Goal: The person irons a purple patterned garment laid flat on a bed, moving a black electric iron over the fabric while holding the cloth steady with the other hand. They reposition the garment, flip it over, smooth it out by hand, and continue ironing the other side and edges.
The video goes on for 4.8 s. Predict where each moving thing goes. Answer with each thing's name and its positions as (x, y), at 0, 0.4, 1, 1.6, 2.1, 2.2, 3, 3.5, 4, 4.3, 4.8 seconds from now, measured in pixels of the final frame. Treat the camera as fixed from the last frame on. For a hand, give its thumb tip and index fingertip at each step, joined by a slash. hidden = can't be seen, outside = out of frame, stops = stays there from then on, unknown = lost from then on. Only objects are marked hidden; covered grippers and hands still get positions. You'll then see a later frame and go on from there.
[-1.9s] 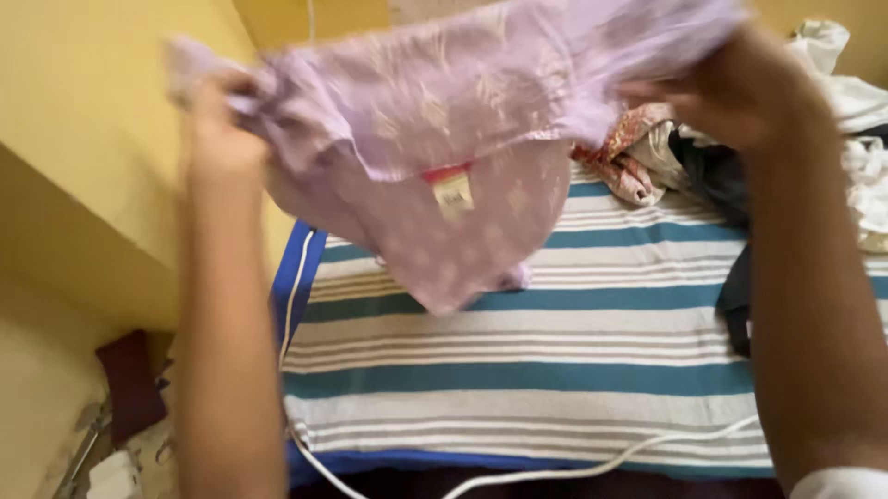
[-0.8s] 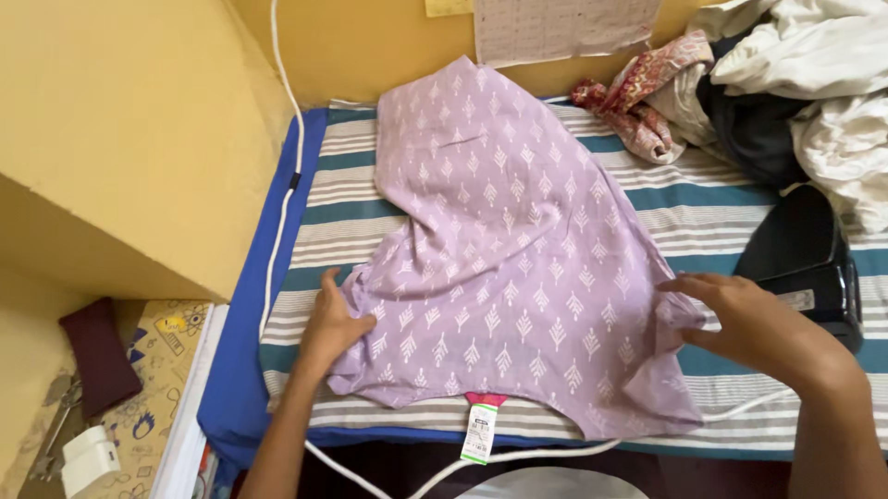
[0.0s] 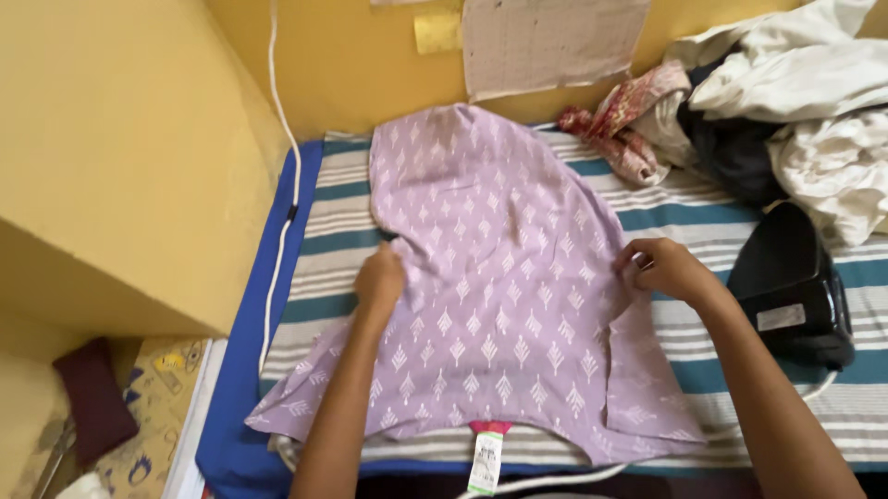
purple patterned garment: (493, 284) (441, 251) (435, 250) (440, 250) (438, 254) (434, 253) (433, 253) (441, 247) (447, 248) (447, 250) (448, 256)
left hand: (397, 253)/(386, 247) (315, 198)/(291, 182) (530, 358)/(530, 341) (484, 391)/(504, 368) (530, 327)/(533, 318) (548, 299)/(557, 289) (579, 280)/(575, 271) (585, 279)/(596, 267) (598, 301)/(607, 273) (620, 275)/(622, 272) (617, 275)/(624, 268)
right hand: (635, 272)/(619, 259) (600, 227)/(592, 209) (593, 285)/(591, 275) (646, 352)/(631, 333) (593, 308)/(609, 305) (589, 303)/(608, 294) (606, 286)/(609, 276) (611, 280)/(631, 282) (643, 357)/(654, 352) (660, 356)/(666, 351) (839, 352)/(832, 357)

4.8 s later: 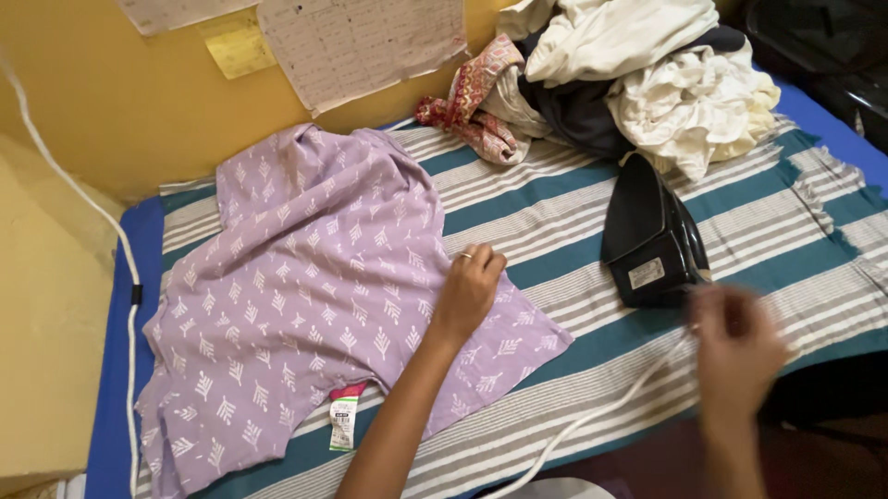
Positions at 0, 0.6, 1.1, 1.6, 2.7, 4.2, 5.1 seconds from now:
black electric iron: (652, 236) (652, 236) (647, 230) (635, 270) (727, 329) (627, 334) (513, 378)
left hand: (496, 272)/(501, 263) (513, 308)/(501, 276) (511, 314)/(498, 273) (510, 315)/(499, 274) (510, 314)/(500, 276) (469, 422)/(447, 377) (428, 446)/(427, 428)
right hand: (695, 298)/(692, 302) (693, 251)/(699, 251) (667, 212)/(685, 197) (624, 235)/(648, 211) (757, 350)/(797, 322) (634, 314)/(648, 286) (505, 360)/(510, 322)

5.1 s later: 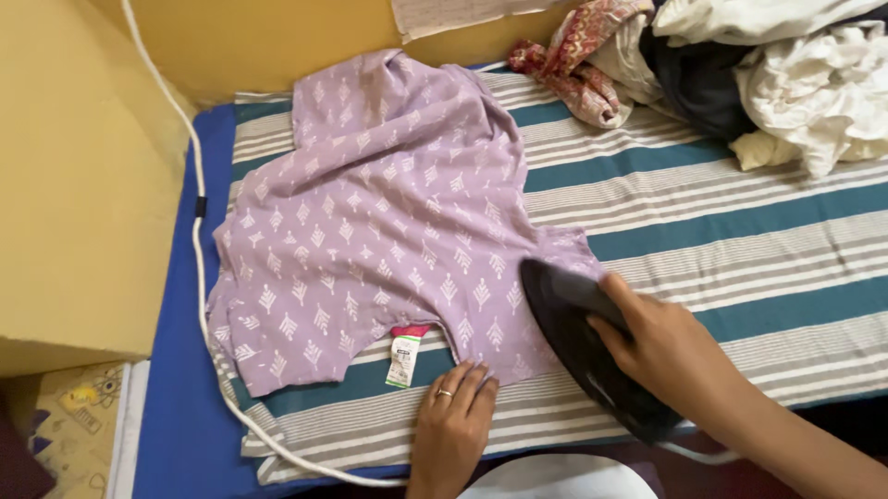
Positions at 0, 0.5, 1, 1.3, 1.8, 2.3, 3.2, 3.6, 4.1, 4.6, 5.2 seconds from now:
purple patterned garment: (391, 229) (391, 229) (391, 229) (391, 229) (391, 229) (391, 229) (391, 229) (391, 229) (399, 239) (427, 241) (436, 219)
black electric iron: (597, 344) (646, 316) (644, 362) (569, 339) (566, 305) (603, 308) (783, 260) (735, 291) stops
left hand: (490, 394)/(491, 376) (490, 398)/(490, 379) (491, 398)/(491, 379) (490, 396)/(491, 377) (490, 396)/(491, 377) (472, 383)/(466, 359) (338, 383)/(332, 364) (338, 377)/(336, 352) (289, 402)/(287, 377) (435, 427)/(432, 396) (348, 229)/(338, 231)
right hand: (593, 324)/(604, 287) (646, 272)/(669, 243) (657, 326)/(658, 288) (571, 303)/(562, 282) (572, 263)/(564, 245) (606, 258)/(597, 241) (838, 234)/(816, 237) (819, 282)/(822, 270) (615, 290)/(620, 258) (707, 169)/(707, 162) (576, 121)/(579, 113)

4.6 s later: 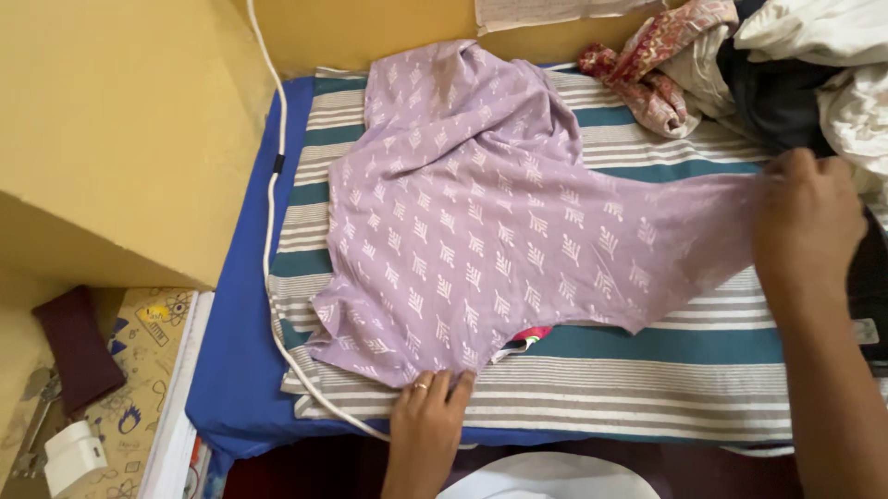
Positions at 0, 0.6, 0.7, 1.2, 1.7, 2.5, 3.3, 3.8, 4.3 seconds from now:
purple patterned garment: (479, 222) (487, 205) (494, 189) (518, 176) (518, 176) (518, 176) (518, 186) stops
white power cord: (289, 360) (289, 360) (289, 360) (288, 358) (249, 375) (326, 353) stops
left hand: (462, 396)/(462, 367) (404, 202)/(394, 204) (420, 175)/(419, 176) (318, 331)/(271, 326) (290, 352)/(282, 349) (416, 259)/(378, 247) (429, 309)/(408, 267) (451, 371)/(418, 322) (413, 302)/(393, 292)
right hand: (775, 183)/(776, 176) (641, 126)/(646, 119) (671, 72)/(673, 64) (476, 384)/(464, 364) outside/(330, 498) (486, 334)/(469, 307) (508, 384)/(500, 363) (572, 340)/(556, 320) unknown

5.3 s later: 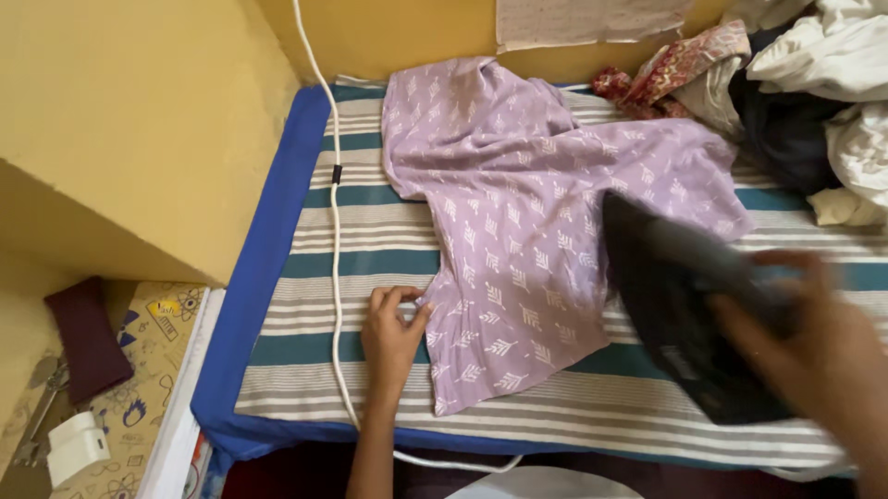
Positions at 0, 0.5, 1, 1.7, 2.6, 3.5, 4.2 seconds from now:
black electric iron: (694, 305) (708, 409) (661, 415) (429, 368) (447, 341) (451, 331) (443, 316)
left hand: (430, 307)/(416, 294) (429, 308)/(417, 306) (427, 306)/(421, 301) (431, 284)/(422, 282) (420, 308)/(418, 310) (432, 310)/(423, 307) (420, 314)/(414, 298)
right hand: (731, 322)/(754, 302) (697, 482)/(716, 455) (728, 438)/(734, 388) (519, 350)/(515, 312) (509, 340)/(513, 311) (509, 341)/(512, 312) (485, 311)/(486, 284)

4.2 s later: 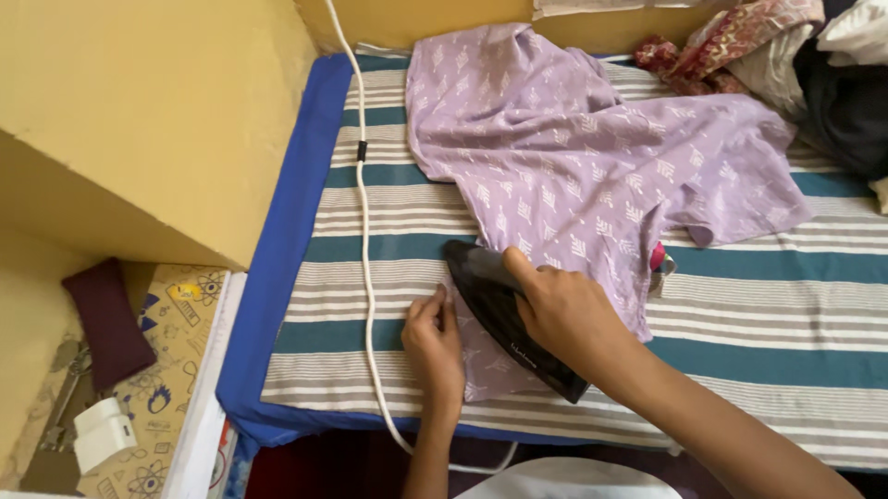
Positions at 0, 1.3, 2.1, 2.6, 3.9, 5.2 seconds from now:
black electric iron: (511, 316) (540, 361) (534, 359) (538, 377) (509, 406) (533, 348)
left hand: (449, 300)/(442, 283) (488, 399)/(460, 370) (502, 380)/(486, 358) (467, 404)/(448, 385) (298, 461)/(279, 465) (452, 334)/(441, 310)
right hand: (521, 299)/(522, 271) (558, 358)/(546, 317) (525, 344)/(541, 312) (533, 380)/(531, 343) (506, 420)/(504, 377) (526, 330)/(533, 296)

